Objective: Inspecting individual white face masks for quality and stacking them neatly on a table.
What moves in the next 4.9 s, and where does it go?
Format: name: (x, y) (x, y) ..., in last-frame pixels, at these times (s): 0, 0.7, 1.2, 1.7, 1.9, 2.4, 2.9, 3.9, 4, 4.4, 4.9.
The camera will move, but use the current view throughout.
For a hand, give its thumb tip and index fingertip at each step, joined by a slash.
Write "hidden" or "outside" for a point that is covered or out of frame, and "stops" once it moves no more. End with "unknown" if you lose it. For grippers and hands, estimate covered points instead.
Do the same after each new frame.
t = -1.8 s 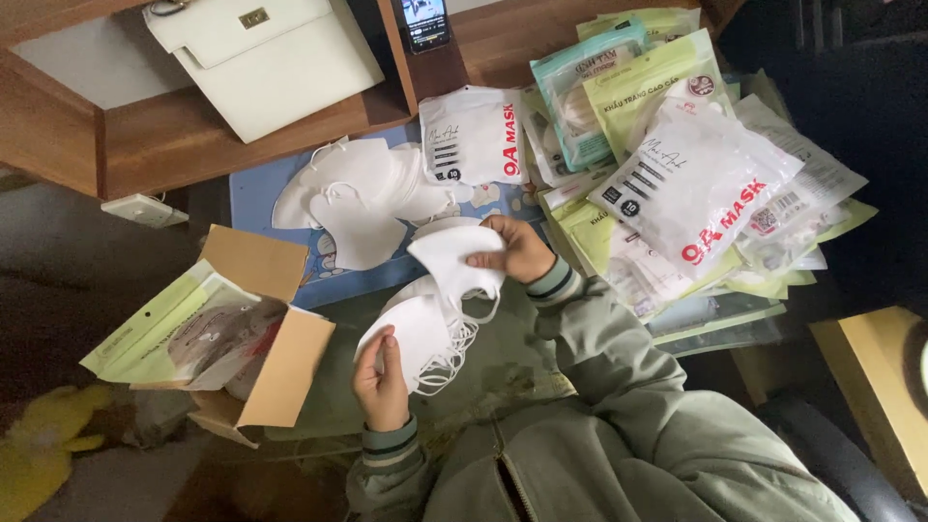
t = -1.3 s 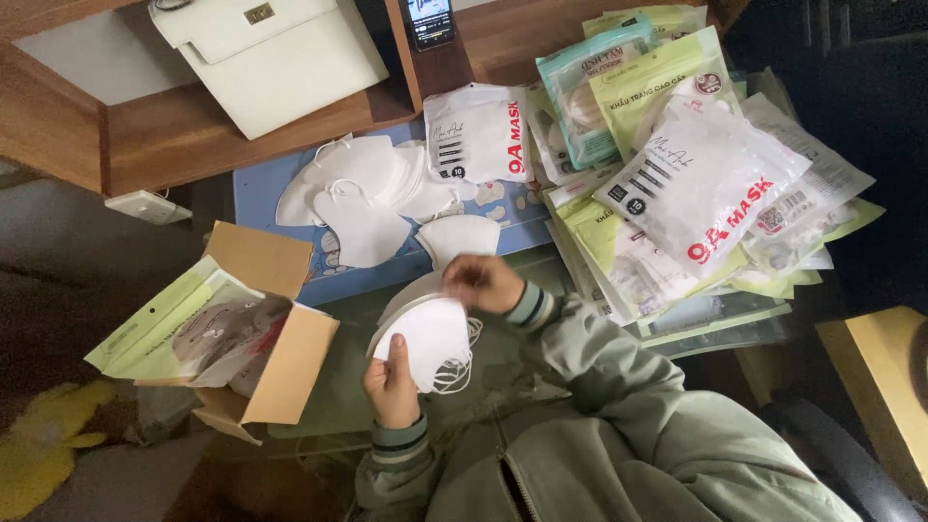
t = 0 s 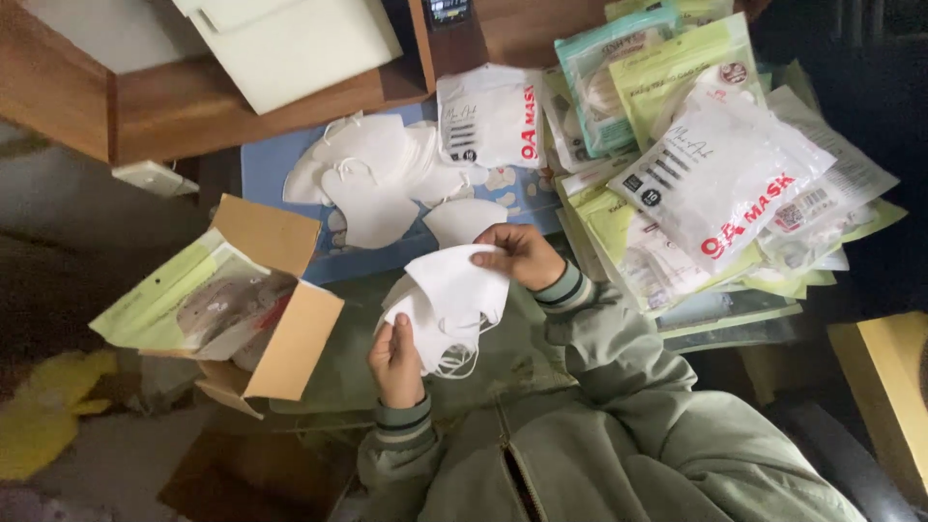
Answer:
white face mask: (458, 286) (443, 321) hidden hidden hidden hidden hidden hidden hidden hidden hidden
white face mask: (464, 220) (464, 220) (464, 220) (464, 220) (464, 220) (453, 227) (463, 229) (437, 310) (438, 313) hidden hidden
white face mask: hidden hidden hidden hidden hidden hidden hidden hidden hidden (457, 274) (436, 314)
left hand: (402, 320)/(400, 312) (413, 322)/(411, 315) (409, 322)/(406, 316) (414, 322)/(403, 312) (413, 324)/(377, 302) (415, 327)/(415, 314) (404, 327)/(401, 312) (401, 314)/(410, 305) (394, 311)/(411, 306) (381, 319)/(402, 330) (401, 319)/(403, 312)
right hand: (468, 259)/(472, 252) (448, 284)/(451, 275) (470, 237)/(481, 189) (469, 236)/(475, 204) (467, 237)/(474, 197) (469, 233)/(472, 205) (478, 226)/(483, 215) (444, 288)/(440, 279) (442, 286)/(438, 279) (469, 247)/(465, 245) (458, 236)/(460, 222)

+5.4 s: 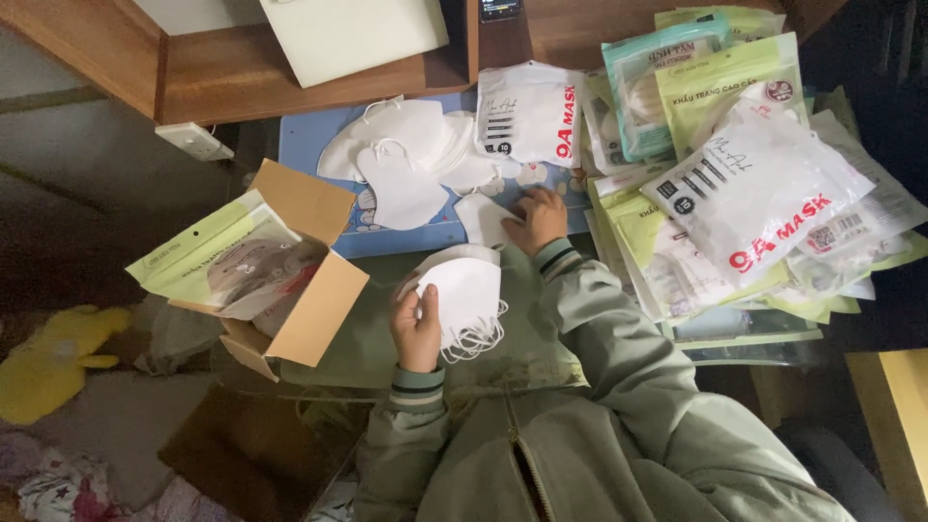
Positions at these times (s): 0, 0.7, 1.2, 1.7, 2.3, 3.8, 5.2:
stack of white face masks: (460, 296) (446, 301) (444, 299) (357, 318) (389, 314) (436, 316) (431, 317)
pile of white face masks: (452, 254) hidden hidden (445, 288) (476, 217) (469, 221) (469, 221)
white face mask: (484, 219) (457, 275) (440, 292) hidden hidden hidden hidden
white face mask: hidden hidden hidden hidden hidden (479, 230) (472, 295)
left hand: (431, 292)/(431, 291) (415, 293)/(412, 284) (409, 295)/(418, 283) (332, 344)/(293, 339) (360, 330)/(346, 310) (410, 319)/(407, 308) (402, 313)/(406, 305)
right hand: (506, 222)/(516, 208) (478, 263)/(480, 232) (462, 281)/(462, 251) (462, 340)/(438, 285) (497, 246)/(479, 204) (457, 261)/(459, 247) (477, 261)/(479, 253)

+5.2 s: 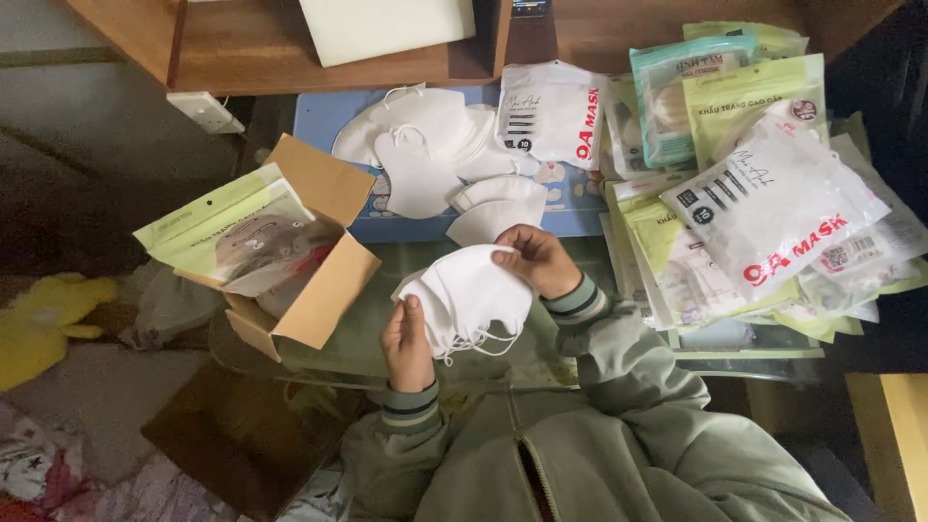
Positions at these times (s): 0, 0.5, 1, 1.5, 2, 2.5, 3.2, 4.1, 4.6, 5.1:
stack of white face masks: (442, 306) (454, 307) (437, 309) (462, 310) (446, 301) (441, 302) (456, 297) (442, 296) (460, 302) (463, 303)
white face mask: (484, 287) (467, 302) hidden hidden hidden hidden hidden hidden hidden hidden
white face mask: (490, 223) (490, 223) (490, 223) (490, 223) (487, 229) (490, 255) (460, 294) hidden hidden hidden
white face mask: hidden hidden hidden hidden hidden hidden (502, 207) (513, 210) (474, 289) (471, 297)
left hand: (414, 299)/(417, 292) (418, 304)/(428, 301) (408, 303)/(420, 304) (440, 303)/(440, 297) (417, 304)/(412, 286) (427, 295)/(423, 285) (424, 297)/(423, 292) (416, 296)/(415, 291) (431, 299)/(433, 292) (434, 300)/(437, 291)
right hand: (491, 254)/(494, 246) (474, 279)/(476, 262) (494, 280)/(490, 261) (480, 281)/(479, 262) (500, 231)/(506, 193) (510, 225)/(518, 223) (509, 203)/(532, 163) (542, 189)/(547, 186) (488, 259)/(489, 252) (486, 271)/(486, 263)

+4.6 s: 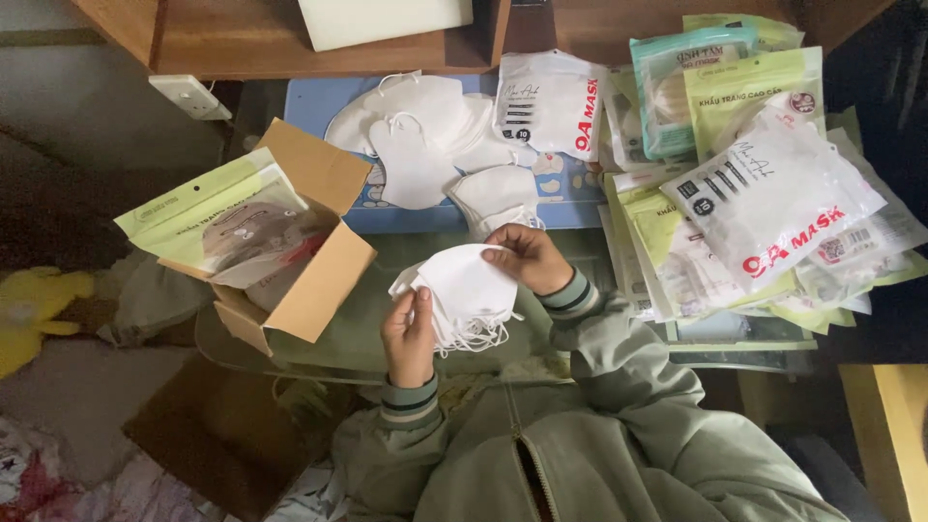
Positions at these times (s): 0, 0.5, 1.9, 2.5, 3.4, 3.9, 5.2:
stack of white face masks: (454, 296) (457, 297) (452, 294) (442, 293) (446, 296) (433, 301) (447, 290)
white face mask: hidden (496, 192) (491, 200) (506, 210) (464, 282) (479, 275) (450, 287)
right hand: (483, 253)/(483, 246) (480, 265)/(480, 257) (503, 202)/(515, 165) (530, 190)/(537, 181) (482, 247)/(484, 242) (502, 240)/(503, 236) (501, 204)/(510, 170)

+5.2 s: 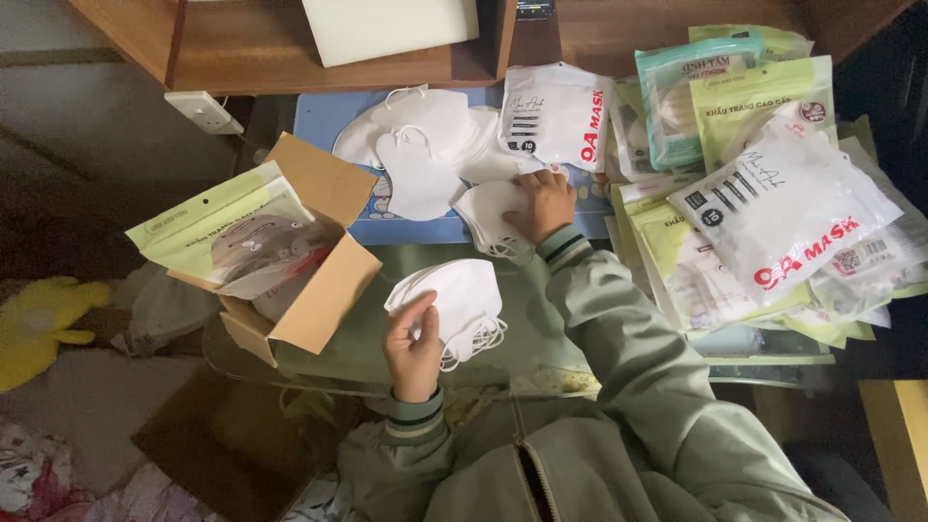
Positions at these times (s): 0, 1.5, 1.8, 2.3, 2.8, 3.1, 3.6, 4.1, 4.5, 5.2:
white face mask: hidden (494, 209) (493, 213) (483, 276) (468, 298) (461, 300) hidden hidden hidden hidden
white face mask: hidden hidden hidden hidden hidden hidden (490, 209) (492, 216) (498, 247) (461, 294)
left hand: (434, 309)/(435, 293) (430, 302)/(433, 299) (426, 306)/(429, 303) (425, 299)/(424, 293) (426, 299)/(436, 293) (424, 308)/(425, 298) (429, 299)/(429, 293) (429, 296)/(428, 295) (414, 300)/(421, 294) (421, 301)/(425, 287)
right hand: (509, 216)/(517, 182) (505, 215)/(517, 175) (511, 199)/(516, 183) (499, 251)/(504, 246) (478, 273)/(484, 269) (498, 221)/(508, 205) (503, 223)/(522, 184) (521, 208)/(525, 199) (529, 221)/(533, 220) (485, 264)/(488, 259)

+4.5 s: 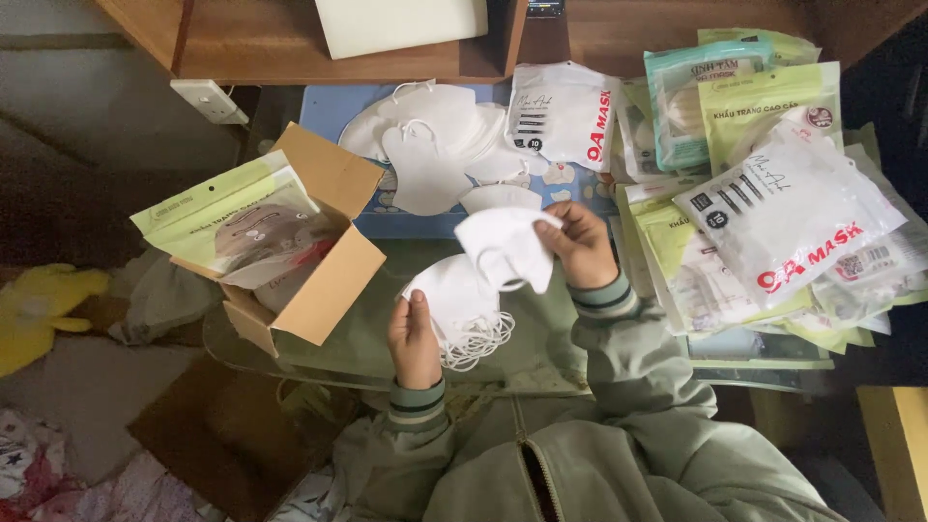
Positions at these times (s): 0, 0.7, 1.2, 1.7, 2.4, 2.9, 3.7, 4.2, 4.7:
white face mask: (506, 245) (467, 291) (458, 293) hidden hidden hidden hidden hidden hidden
white face mask: hidden (496, 209) (496, 209) (496, 209) (499, 205) (468, 298) (461, 296) hidden hidden
white face mask: hidden hidden hidden hidden hidden (501, 209) (492, 207) (501, 231) (465, 288)
left hand: (420, 295)/(426, 290) (427, 296)/(431, 283) (420, 301)/(389, 275) (431, 296)/(432, 277) (431, 296)/(429, 280) (433, 297)/(435, 288) (422, 297)/(435, 301) (420, 292)/(430, 294) (428, 286)/(437, 286)
right hand: (538, 220)/(541, 219) (491, 261)/(494, 256) (502, 209)/(519, 183) (494, 221)/(520, 162) (522, 188)/(528, 182) (475, 268)/(479, 264) (510, 203)/(521, 191) (521, 220)/(529, 196) (475, 280)/(485, 253)

